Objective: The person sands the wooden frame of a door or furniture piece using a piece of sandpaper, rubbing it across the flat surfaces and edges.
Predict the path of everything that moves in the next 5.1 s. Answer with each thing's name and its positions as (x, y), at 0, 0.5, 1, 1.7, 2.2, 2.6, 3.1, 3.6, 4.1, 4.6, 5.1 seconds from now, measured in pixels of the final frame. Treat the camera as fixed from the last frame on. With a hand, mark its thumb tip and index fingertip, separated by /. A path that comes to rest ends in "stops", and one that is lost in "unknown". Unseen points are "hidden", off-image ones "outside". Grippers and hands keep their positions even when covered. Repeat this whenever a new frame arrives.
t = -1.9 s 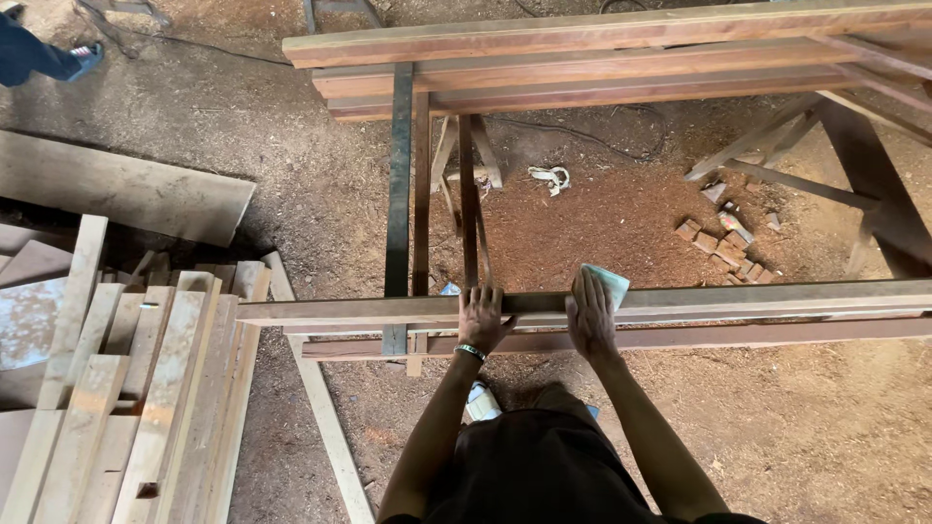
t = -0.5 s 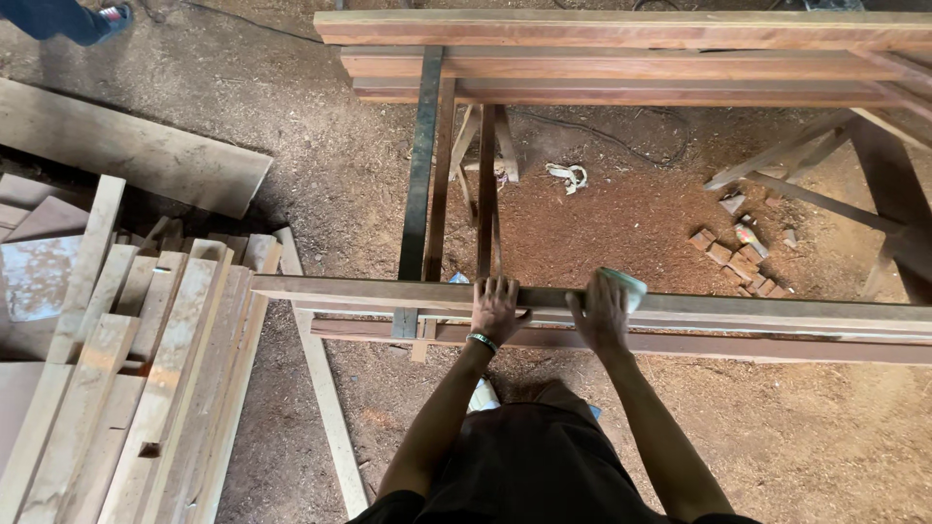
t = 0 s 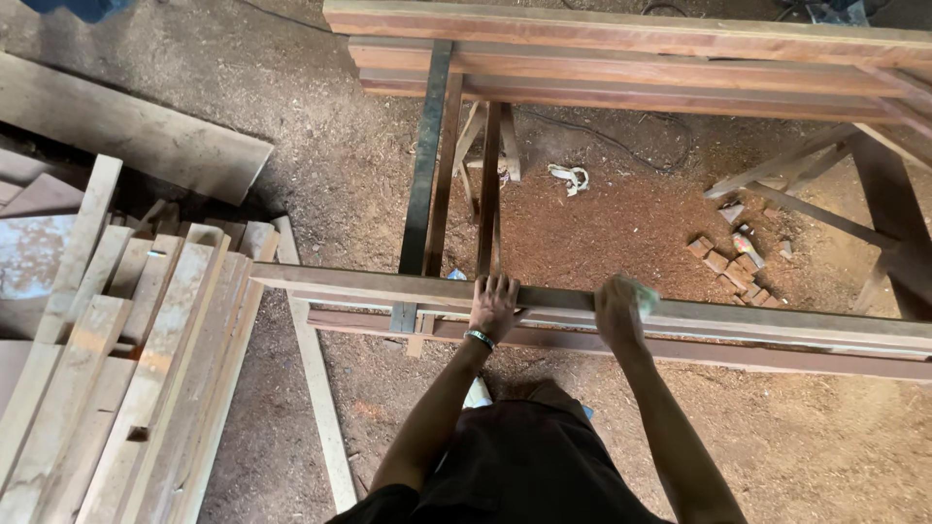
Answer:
pale green sandpaper: (636, 297) (622, 293) (596, 293) (640, 294) (625, 294) (632, 285) (677, 285) (674, 285) (663, 279) (650, 280) (686, 283)
left hand: (532, 310)/(514, 278) (531, 307)/(514, 278) (531, 308)/(513, 278) (528, 309)/(509, 276) (523, 312)/(508, 276) (574, 318)/(564, 280) (572, 311)/(562, 271) (480, 343)/(490, 315) (605, 287)/(583, 259) (593, 306)/(567, 274) (595, 308)/(566, 276)
right hand: (595, 290)/(602, 278) (591, 307)/(599, 278) (559, 306)/(566, 280) (601, 304)/(607, 277) (588, 302)/(591, 281) (589, 292)/(592, 287) (633, 279)/(632, 287) (632, 280)/(633, 286) (629, 290)/(633, 266) (613, 282)/(617, 265) (648, 272)/(650, 260)

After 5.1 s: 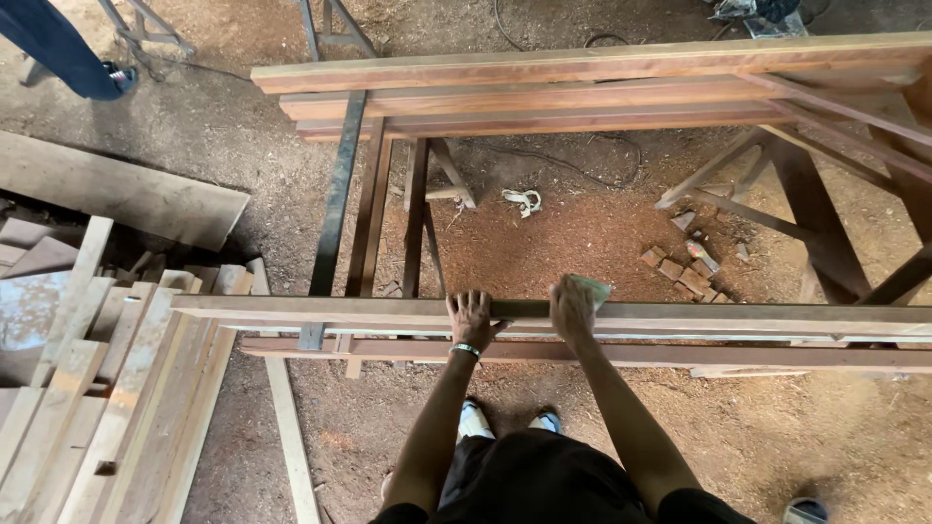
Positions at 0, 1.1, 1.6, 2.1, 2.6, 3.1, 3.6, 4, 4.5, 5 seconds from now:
pale green sandpaper: (591, 291) (606, 293) (604, 298) (607, 288) (610, 294) (592, 292) (604, 294) (650, 293) (647, 295) (650, 286)
left hand: (512, 322)/(484, 293) (504, 318)/(487, 291) (504, 325)/(487, 293) (525, 320)/(517, 288) (532, 326)/(518, 289) (539, 326)/(524, 291) (545, 329)/(527, 293) (542, 322)/(532, 291) (549, 323)/(527, 292) (587, 320)/(571, 287)
right hand: (552, 283)/(560, 273) (562, 288)/(570, 280) (567, 305)/(571, 286) (576, 299)/(576, 282) (580, 314)/(585, 286) (567, 314)/(568, 299) (564, 297)/(568, 293) (613, 284)/(616, 282) (617, 319)/(623, 293) (628, 314)/(631, 290)

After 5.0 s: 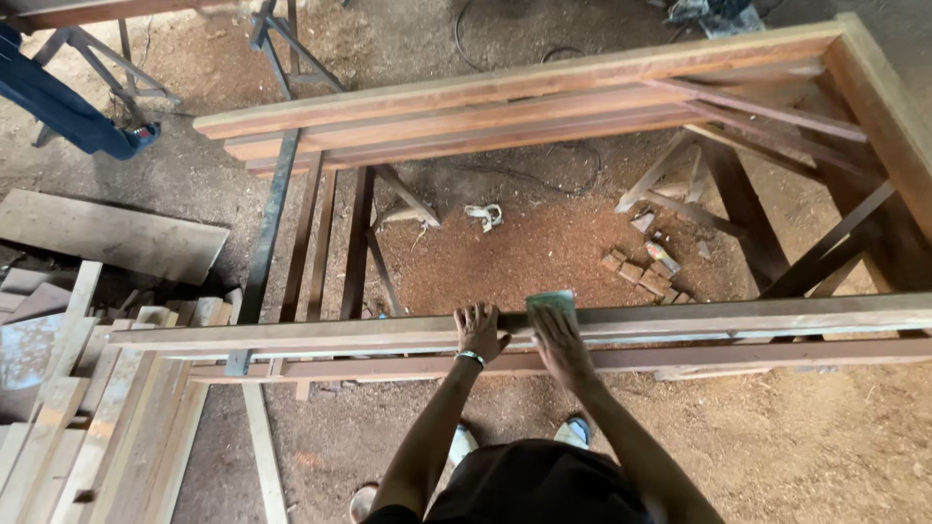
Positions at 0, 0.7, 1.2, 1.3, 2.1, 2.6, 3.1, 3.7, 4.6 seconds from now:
pale green sandpaper: (553, 306) (579, 307) (583, 302) (597, 306) (627, 308) (634, 301) (634, 304) (631, 298) hidden
left hand: (509, 340)/(493, 309) (509, 337)/(486, 306) (509, 338)/(484, 311) (510, 337)/(486, 308) (512, 337)/(489, 313) (511, 339)/(489, 316) (507, 339)/(486, 314) (581, 339)/(560, 310) (589, 336)/(565, 313)
right hand: (535, 335)/(535, 311) (559, 317)/(562, 299) (570, 330)/(568, 306) (579, 319)/(581, 307) (592, 302)/(597, 316) (605, 296)/(610, 294) (620, 324)/(624, 304) (627, 332)/(621, 307) (652, 306)/(659, 312)

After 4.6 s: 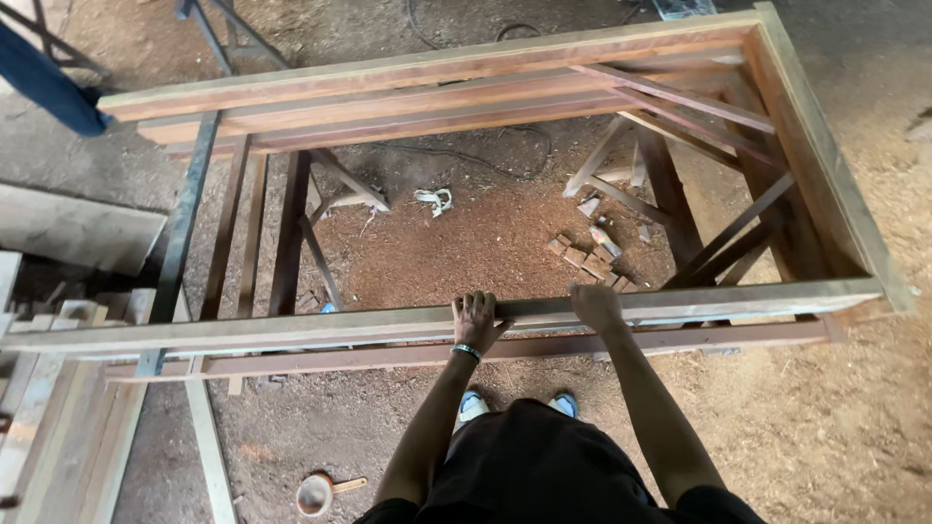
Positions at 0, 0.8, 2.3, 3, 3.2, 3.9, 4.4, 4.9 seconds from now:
pale green sandpaper: hidden (593, 287) (637, 279) (667, 276) (674, 277) (646, 285) (648, 275) (664, 276)
left hand: (514, 324)/(491, 302) (508, 327)/(489, 299) (567, 317)/(546, 292) stops
right hand: (576, 291)/(584, 297) (565, 287)/(568, 301) (628, 306)/(625, 284) (665, 303)/(653, 288) (656, 282)/(650, 275) (620, 279)/(621, 300) (631, 285)/(630, 277) (662, 308)/(658, 286)

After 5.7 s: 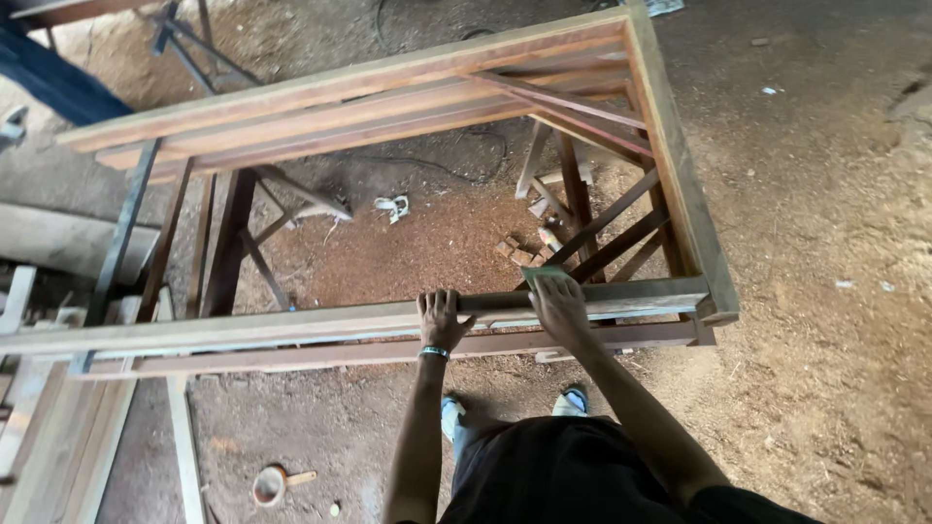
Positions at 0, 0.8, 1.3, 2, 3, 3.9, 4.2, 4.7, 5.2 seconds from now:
pale green sandpaper: (546, 278) (513, 278) (536, 274) (512, 278) (472, 276) (498, 277) (542, 275) (588, 280) (597, 273)
left hand: (475, 318)/(456, 297) (476, 318)/(458, 293) (475, 319)/(459, 294) (443, 323)/(427, 299) (438, 319)/(426, 297) (433, 320)/(420, 300) (476, 320)/(465, 293) (506, 313)/(494, 292) (509, 309)/(494, 284)
right hand: (531, 294)/(528, 269) (499, 297)/(497, 277) (520, 290)/(522, 268) (493, 289)/(496, 268) (464, 304)/(464, 281) (484, 286)/(482, 263) (528, 296)/(531, 273) (579, 304)/(577, 281) (590, 297)/(588, 273)

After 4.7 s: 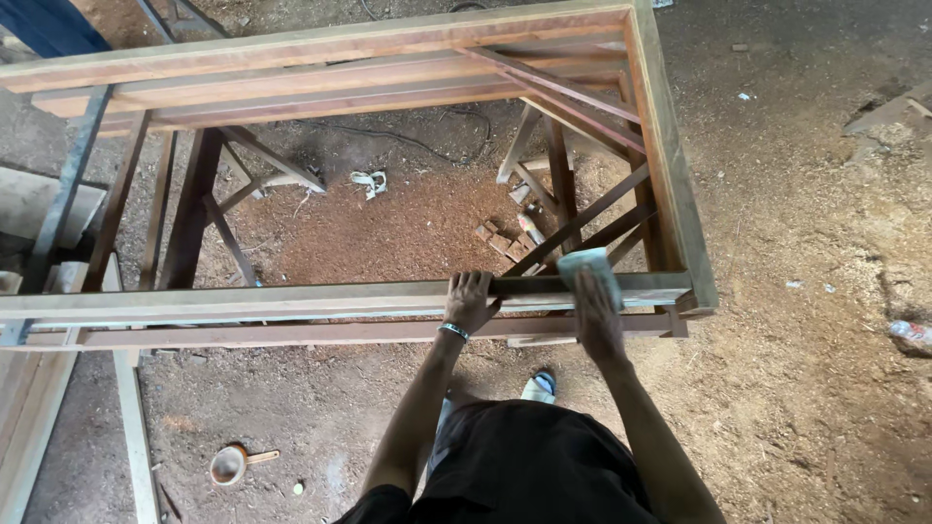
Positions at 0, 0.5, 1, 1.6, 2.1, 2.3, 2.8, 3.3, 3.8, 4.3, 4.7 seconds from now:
pale green sandpaper: (587, 271) (596, 265) (620, 263) (642, 272) (690, 245) (707, 239) (693, 247) (685, 246) (687, 204) (668, 203) (663, 196)
left hand: (501, 300)/(490, 278) (505, 296)/(491, 270) (504, 298)/(491, 269) (510, 303)/(496, 273) (622, 288)/(604, 245) (620, 285)/(605, 242) (622, 296)/(603, 258) (618, 299)/(600, 259) (626, 304)/(601, 263) (685, 277)/(631, 244) (706, 262)/(651, 238)
right hand: (577, 294)/(576, 272) (589, 288)/(588, 265) (601, 286)/(606, 260) (623, 297)/(628, 272) (673, 275)/(678, 248) (686, 264)/(692, 236) (689, 282)/(681, 255) (668, 293)/(666, 264) (657, 237)/(668, 205) (659, 242)/(653, 214) (674, 228)/(654, 205)

